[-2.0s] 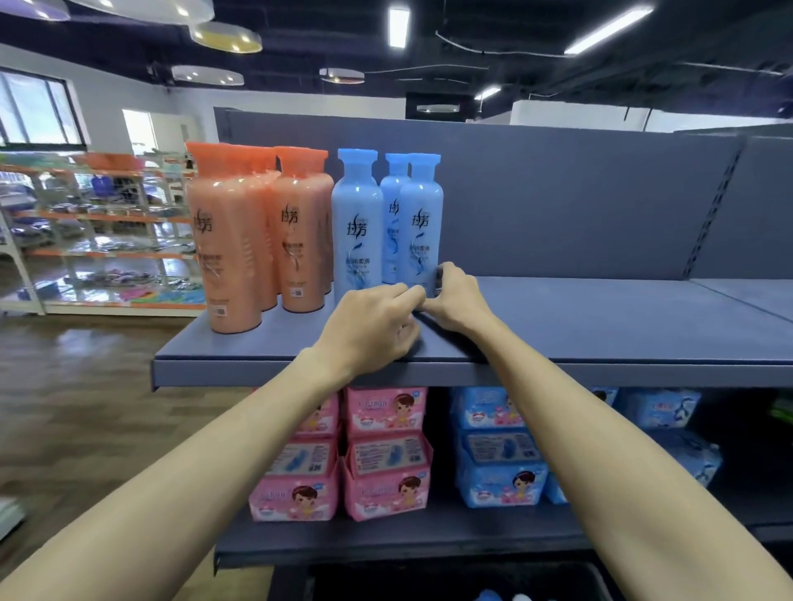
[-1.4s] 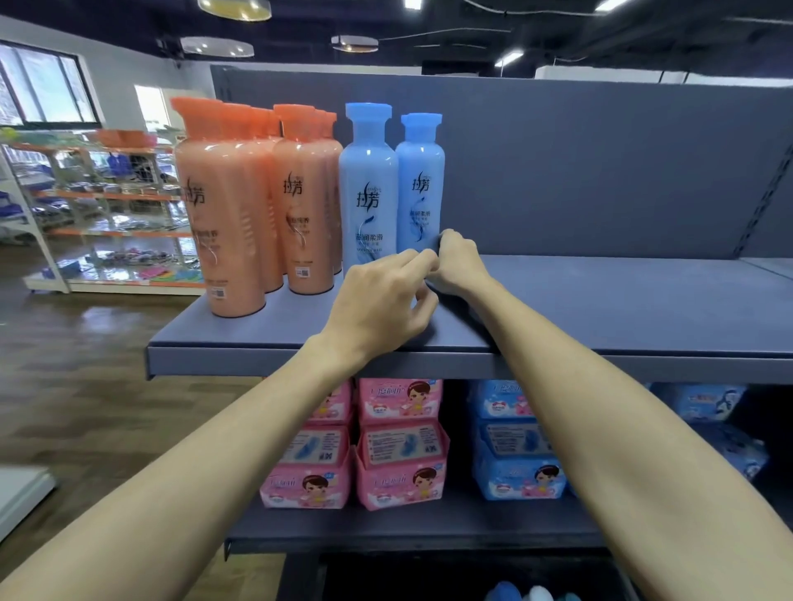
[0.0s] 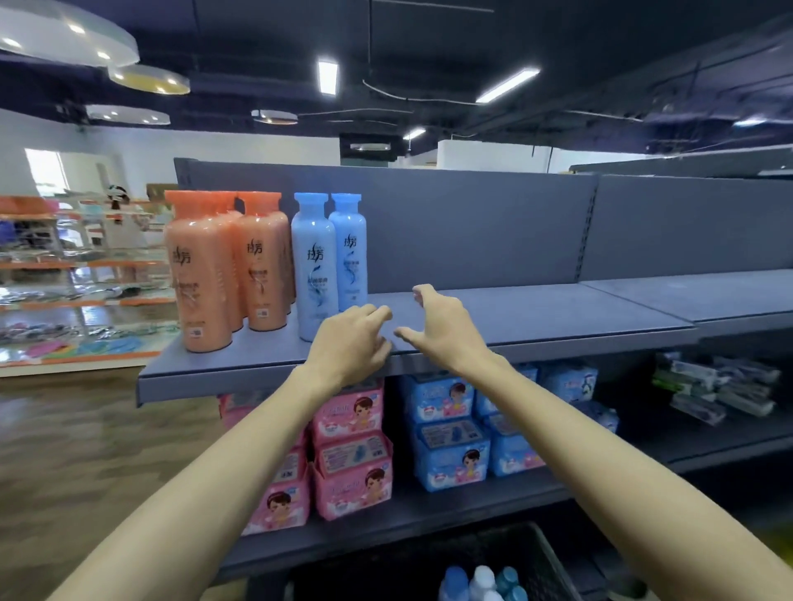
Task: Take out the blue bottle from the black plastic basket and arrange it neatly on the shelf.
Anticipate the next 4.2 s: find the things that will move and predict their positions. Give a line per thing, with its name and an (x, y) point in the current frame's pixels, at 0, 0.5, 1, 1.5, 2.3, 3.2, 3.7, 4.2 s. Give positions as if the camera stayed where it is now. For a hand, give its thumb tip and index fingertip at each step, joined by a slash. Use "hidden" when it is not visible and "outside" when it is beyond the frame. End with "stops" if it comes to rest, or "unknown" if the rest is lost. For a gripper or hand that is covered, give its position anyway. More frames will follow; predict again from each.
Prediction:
blue shampoo bottle: hidden outside outside outside outside (459, 492) (440, 355) (398, 273)
left hand: (385, 336)/(386, 317) (409, 494)/(415, 471) outside outside outside (420, 507)/(426, 465) (389, 368)/(402, 326) (362, 287)/(372, 250)
right hand: (397, 331)/(419, 291) (446, 487)/(461, 437) outside/(482, 597) outside outside (456, 478)/(459, 423) (439, 330)/(440, 272) (396, 243)/(395, 190)

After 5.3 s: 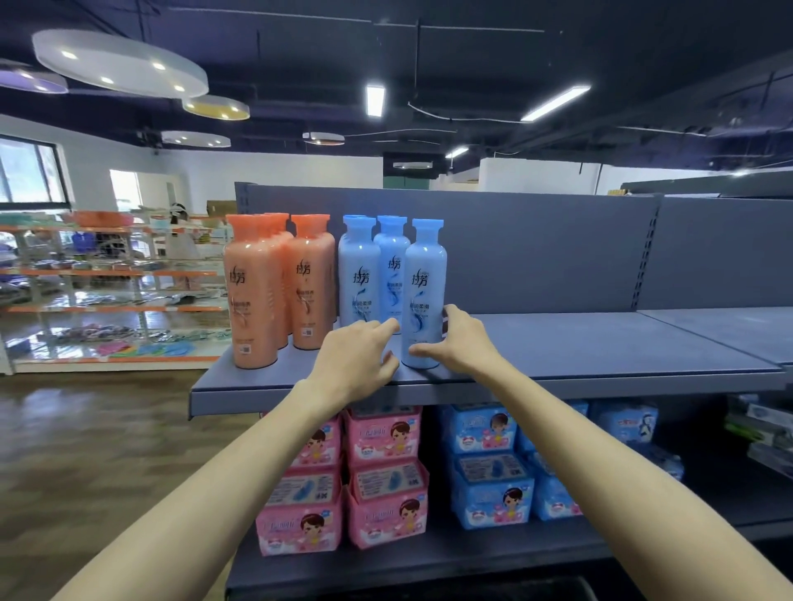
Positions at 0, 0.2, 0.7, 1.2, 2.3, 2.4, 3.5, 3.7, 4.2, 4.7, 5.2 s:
blue shampoo bottle: (424, 295) (414, 290) (401, 283) (397, 280) stops
blue shampoo bottle: outside outside outside outside outside outside outside outside outside (491, 598) (494, 492)
left hand: (393, 347)/(396, 325) (396, 353)/(397, 334) (391, 350)/(393, 334) (389, 355)/(397, 336) (423, 533)/(427, 507) (431, 562)/(435, 535) outside outside outside outside (446, 494)/(447, 464)
right hand: (411, 348)/(434, 321) (402, 344)/(426, 322) (390, 334)/(414, 323) (393, 334)/(413, 325) (469, 512)/(483, 469) (477, 549)/(491, 507) outside outside outside (491, 599)/(497, 568) (495, 484)/(500, 463)

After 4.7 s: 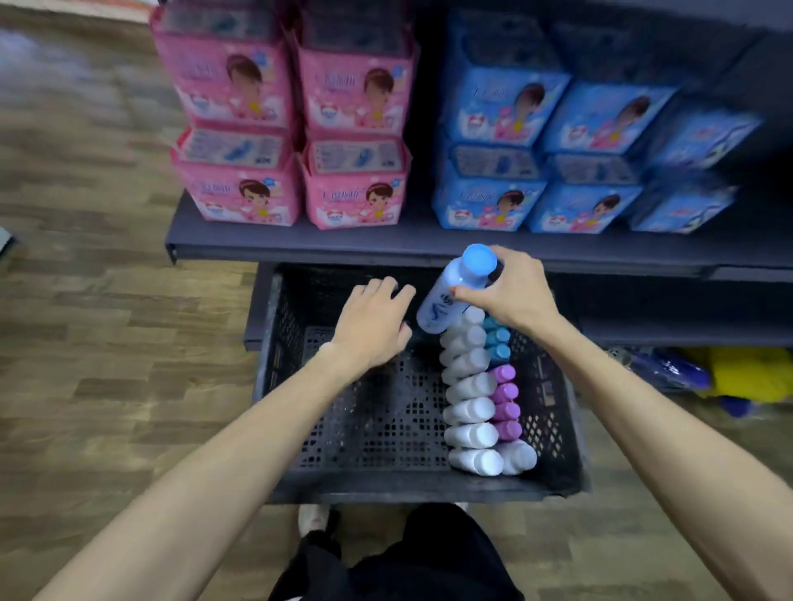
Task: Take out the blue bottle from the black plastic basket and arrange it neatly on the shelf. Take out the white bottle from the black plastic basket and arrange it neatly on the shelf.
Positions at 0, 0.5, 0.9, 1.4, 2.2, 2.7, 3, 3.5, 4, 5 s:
blue shampoo bottle: (454, 290) (501, 166) outside outside outside outside outside outside stops
left hand: (401, 326)/(403, 292) (424, 164)/(435, 123) outside outside outside outside outside outside (446, 274)/(464, 244) (471, 435)/(469, 414)
right hand: (453, 290)/(468, 266) (507, 147)/(526, 120) outside unknown

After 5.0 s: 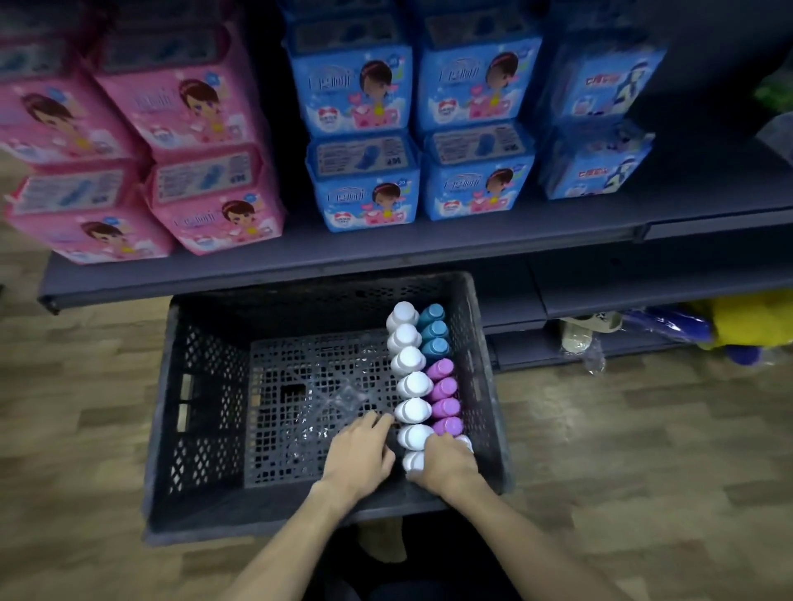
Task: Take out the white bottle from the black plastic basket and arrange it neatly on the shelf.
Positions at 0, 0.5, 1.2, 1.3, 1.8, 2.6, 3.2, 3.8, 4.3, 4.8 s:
white shampoo bottle: (415, 462) (402, 478) (295, 417) (271, 390) (133, 199) outside outside outside outside outside
left hand: (388, 446)/(390, 423) (362, 451)/(365, 423) (297, 388)/(300, 351) (284, 360)/(287, 322) (172, 191)/(167, 122) outside outside outside outside outside
right hand: (411, 465)/(429, 445) (408, 462)/(421, 448) (340, 359)/(374, 353) (319, 326)/(351, 314) (132, 42)/(245, 75) unknown

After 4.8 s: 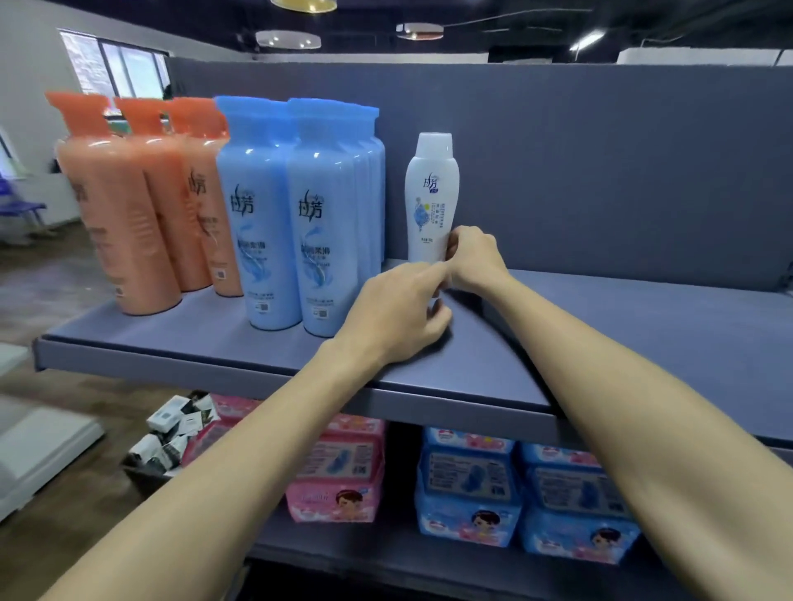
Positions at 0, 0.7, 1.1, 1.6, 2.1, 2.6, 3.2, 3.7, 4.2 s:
left hand: (442, 303)/(444, 287) (440, 298)/(435, 285) (440, 298)/(434, 287) (438, 299)/(436, 287) (437, 340)/(436, 316) outside outside outside outside
right hand: (434, 277)/(445, 260) (427, 262)/(439, 257) (422, 261)/(434, 257) (434, 256)/(449, 241) (487, 360)/(504, 326) outside outside outside outside

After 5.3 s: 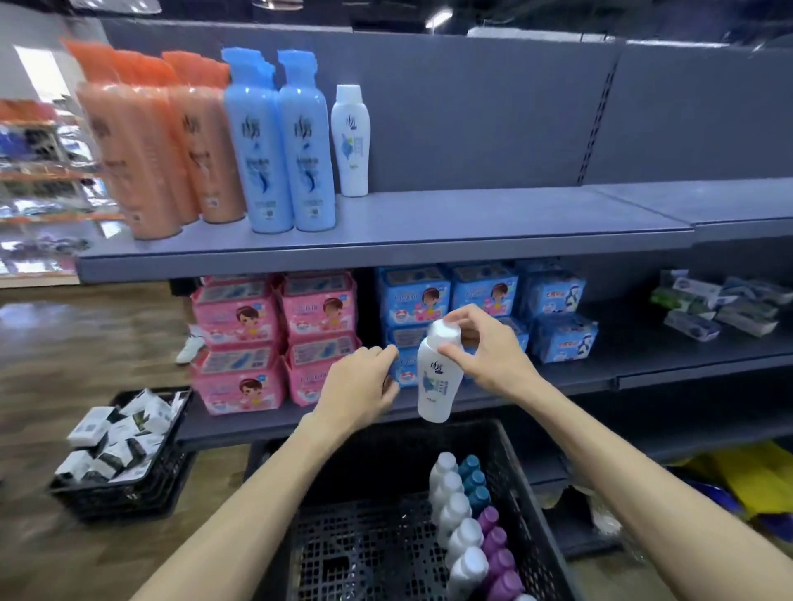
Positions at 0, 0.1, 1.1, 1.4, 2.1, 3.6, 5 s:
white shampoo bottle: (439, 371) (438, 344) (445, 140) (444, 143) (422, 141) (356, 137) (359, 141)
left hand: (391, 378)/(392, 361) (389, 350)/(390, 333) (399, 183)/(403, 163) (403, 190)/(403, 175) (388, 200)/(382, 192) (385, 198)/(378, 194) (423, 374)/(421, 361)
right hand: (440, 346)/(446, 327) (438, 315)/(444, 298) (439, 89)/(440, 74) (428, 183)/(442, 134) (412, 213)/(422, 191) (373, 190)/(371, 189) (455, 367)/(460, 332)

